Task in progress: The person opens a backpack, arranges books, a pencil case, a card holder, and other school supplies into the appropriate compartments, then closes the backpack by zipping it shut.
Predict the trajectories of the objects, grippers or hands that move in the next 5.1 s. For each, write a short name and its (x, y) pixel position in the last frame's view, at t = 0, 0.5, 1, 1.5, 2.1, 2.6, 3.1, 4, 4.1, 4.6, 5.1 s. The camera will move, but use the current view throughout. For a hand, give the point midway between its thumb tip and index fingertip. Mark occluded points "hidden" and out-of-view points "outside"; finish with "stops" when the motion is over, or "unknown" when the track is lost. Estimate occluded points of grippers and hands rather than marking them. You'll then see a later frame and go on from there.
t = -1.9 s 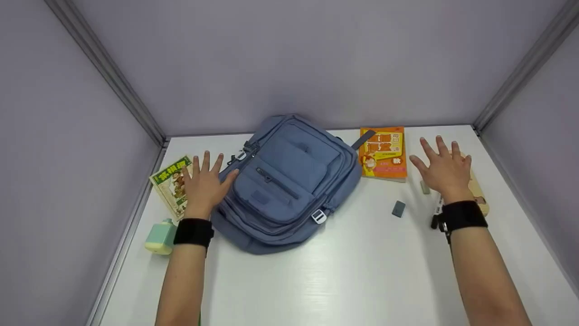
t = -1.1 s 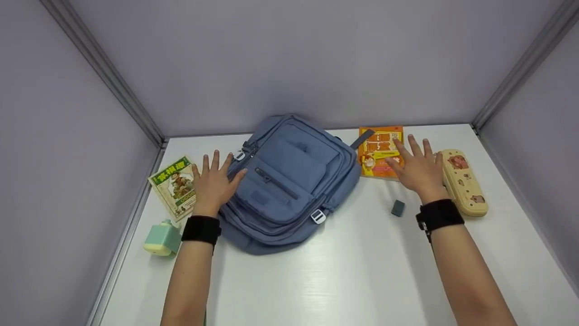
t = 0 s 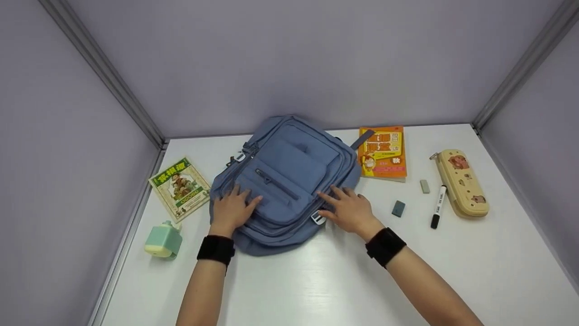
blue backpack: (285, 185) (289, 188) (294, 194) (300, 197) (301, 196) (304, 192) (307, 187) stops
left hand: (257, 192) (265, 206) (279, 221) (294, 228) (289, 222) (295, 216) (300, 210) (253, 192) (246, 192) (244, 194) (246, 197)
right hand: (320, 201) (330, 202) (339, 197) (345, 186) (317, 225) (323, 216) (328, 208) stops

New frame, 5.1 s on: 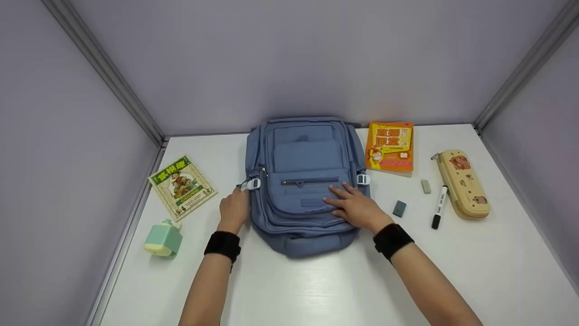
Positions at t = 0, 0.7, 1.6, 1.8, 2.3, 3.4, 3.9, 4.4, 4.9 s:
left hand: (246, 196) (247, 221) (270, 250) (281, 252) (291, 244) (296, 227) (290, 226) (286, 224) (286, 222)
right hand: (329, 205) (328, 205) (326, 202) (326, 202) (326, 202) (296, 234) (300, 237) (313, 240) (333, 234)

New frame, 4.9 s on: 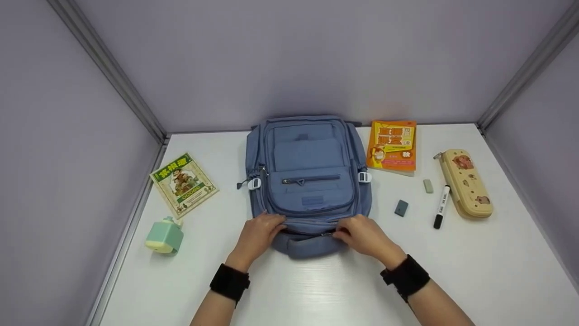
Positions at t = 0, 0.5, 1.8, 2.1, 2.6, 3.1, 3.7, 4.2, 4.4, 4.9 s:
left hand: (287, 221) (286, 220) (312, 223) (315, 222) (312, 218) (308, 216) (308, 219) stops
right hand: (334, 233) (353, 227) (369, 220) (371, 217) (377, 207) (376, 194) (377, 188) (377, 186) (377, 188) (340, 194)

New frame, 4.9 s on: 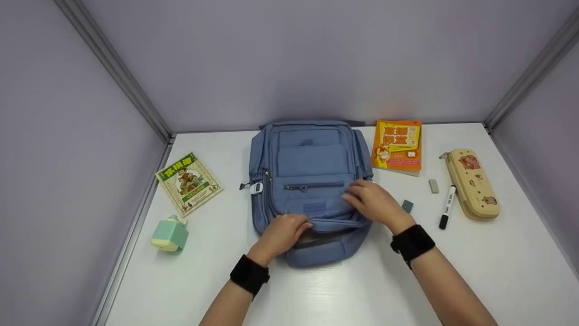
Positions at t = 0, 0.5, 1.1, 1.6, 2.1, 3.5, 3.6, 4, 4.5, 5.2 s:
orange book: (397, 146) (397, 146) (397, 146) (397, 146) (397, 146) (394, 156) (393, 158) (394, 167) stops
left hand: (312, 223) (311, 223) (298, 210) (284, 198) (281, 182) (275, 166) (275, 166) (276, 166) (275, 167) (273, 160)
right hand: (344, 194) (322, 221) (331, 207) (335, 197) (361, 159) (386, 179) (387, 182) (401, 187) (410, 191) (413, 188)

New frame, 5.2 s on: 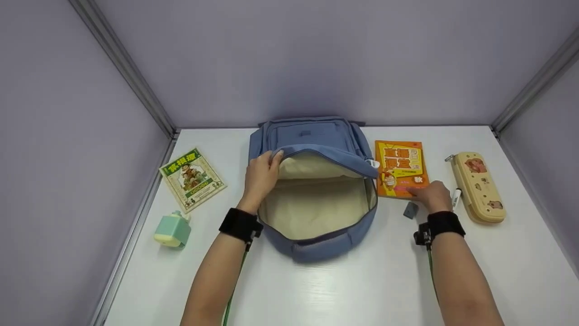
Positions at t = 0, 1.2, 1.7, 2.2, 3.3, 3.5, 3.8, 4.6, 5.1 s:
orange book: (402, 169) (396, 168) (399, 155) (399, 108) (341, 210) (338, 206) (335, 196) (324, 184) (323, 181)
left hand: (278, 158) (277, 155) (277, 155) (275, 152) (273, 148) (273, 148) (273, 148) (276, 150) (277, 151)
right hand: (417, 190) (406, 187) (425, 159) (427, 131) (372, 193) (370, 191) (365, 188) (345, 181) (344, 183)

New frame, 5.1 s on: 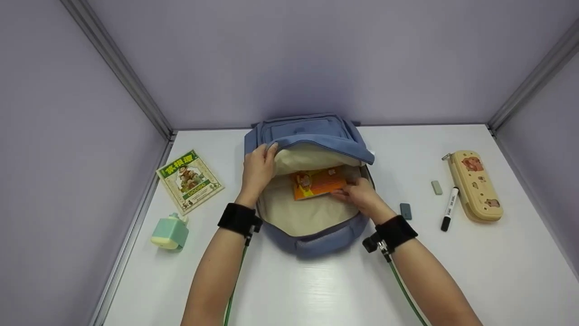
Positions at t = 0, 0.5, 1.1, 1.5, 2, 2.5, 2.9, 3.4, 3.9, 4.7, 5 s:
blue backpack: (309, 184) (309, 184) (310, 184) (310, 185) (311, 188) (315, 195) stops
green and cream booklet: (190, 181) (190, 181) (190, 181) (190, 181) (190, 181) (190, 181) (190, 181) (190, 181) (189, 181) (224, 191) (225, 189)
left hand: (273, 151) (273, 153) (274, 154) (275, 156) (276, 157) (275, 154) (266, 161) (229, 179) (221, 189) (246, 203) (226, 198)
right hand: (341, 183) (337, 185) (348, 161) (355, 149) (352, 162) (355, 157) (354, 150) stops

